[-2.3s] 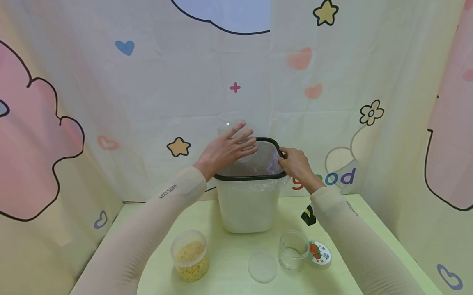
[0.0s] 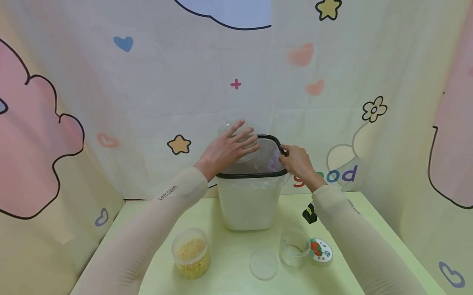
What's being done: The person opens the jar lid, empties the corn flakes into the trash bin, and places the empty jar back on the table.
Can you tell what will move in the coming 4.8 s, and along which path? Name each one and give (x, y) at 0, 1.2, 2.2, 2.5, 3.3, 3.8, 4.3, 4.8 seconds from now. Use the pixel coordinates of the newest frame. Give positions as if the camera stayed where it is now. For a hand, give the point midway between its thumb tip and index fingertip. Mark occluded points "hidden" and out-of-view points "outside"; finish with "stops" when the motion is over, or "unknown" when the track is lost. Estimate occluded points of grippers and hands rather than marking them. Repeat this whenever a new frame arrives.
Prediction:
clear plastic jar, nearly empty: (236, 138) (225, 139) (222, 140) (222, 142) (224, 154) (226, 166) (226, 179) (225, 194)
left hand: (243, 148) (229, 142) (220, 139) (219, 142) (221, 154) (223, 165) (223, 178) (223, 192)
right hand: (280, 150) (280, 149) (279, 146) (277, 148) (275, 157) (274, 168) (271, 181) (267, 194)

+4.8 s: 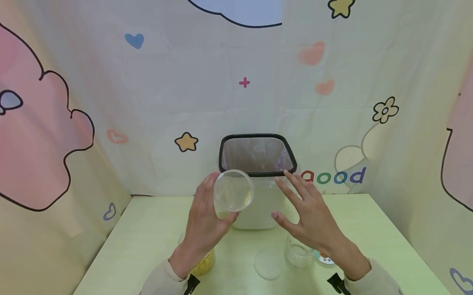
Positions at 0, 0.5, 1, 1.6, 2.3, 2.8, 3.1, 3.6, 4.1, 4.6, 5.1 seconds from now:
clear plastic jar, nearly empty: (232, 193) (231, 206) (233, 217) (233, 228) (238, 236) (239, 240) (241, 241) stops
left hand: (231, 190) (231, 202) (234, 212) (235, 222) (239, 231) (239, 235) (240, 235) (241, 238) (241, 236) (240, 235) (244, 232)
right hand: (274, 193) (269, 209) (265, 219) (263, 226) (264, 231) (264, 233) stops

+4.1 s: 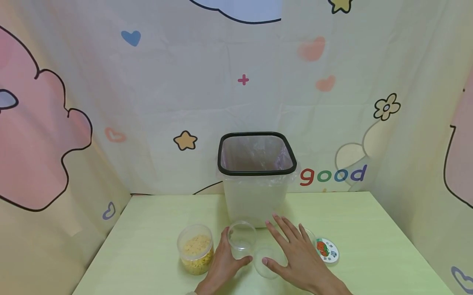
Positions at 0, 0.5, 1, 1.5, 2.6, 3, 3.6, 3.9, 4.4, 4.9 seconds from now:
left hand: (241, 235) (240, 234) (243, 231) (249, 230) (236, 226) (223, 223) (202, 225) (196, 229) (196, 236) (199, 240)

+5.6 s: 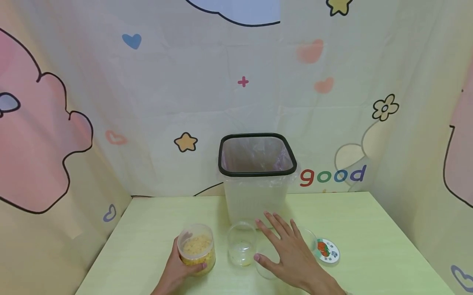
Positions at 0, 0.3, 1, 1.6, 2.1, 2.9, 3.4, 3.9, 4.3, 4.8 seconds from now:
clear plastic jar of corn flakes: (197, 251) (197, 248) (206, 239) (226, 232) (234, 229) (239, 229) stops
translucent round screw lid: (196, 241) (197, 237) (207, 229) (229, 221) (243, 219) (255, 224) (260, 224) (261, 225) stops
left hand: (201, 241) (202, 237) (211, 229) (230, 221) (241, 218) (253, 220) stops
right hand: (255, 232) (256, 230) (256, 223) (253, 218) (249, 215) (249, 211) (249, 212) (250, 214) (248, 216) (249, 222)

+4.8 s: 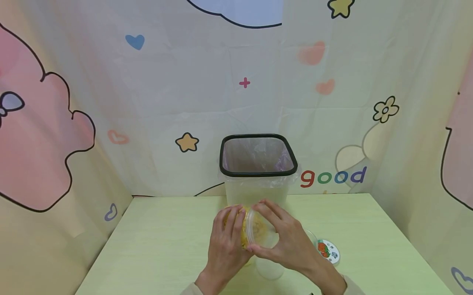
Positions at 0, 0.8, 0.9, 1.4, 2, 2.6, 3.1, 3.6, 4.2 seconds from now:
translucent round screw lid: (261, 228) (262, 230) (262, 230) (263, 230) (261, 229) (260, 218) (261, 219) (261, 222) (262, 226)
right hand: (250, 222) (252, 228) (252, 229) (254, 230) (252, 225) (253, 203) (253, 208) (251, 217) (256, 230)

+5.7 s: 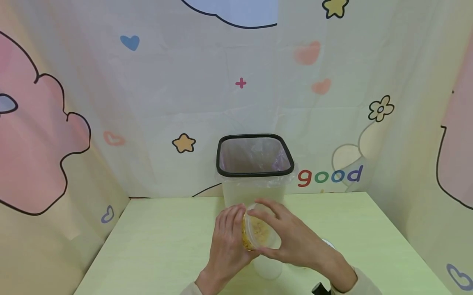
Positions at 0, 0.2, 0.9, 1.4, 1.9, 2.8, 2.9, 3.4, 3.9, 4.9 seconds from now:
right hand: (253, 227) (255, 230) (254, 215) (256, 209) (252, 216) (251, 226) (251, 219) (254, 209) (251, 215) (250, 228)

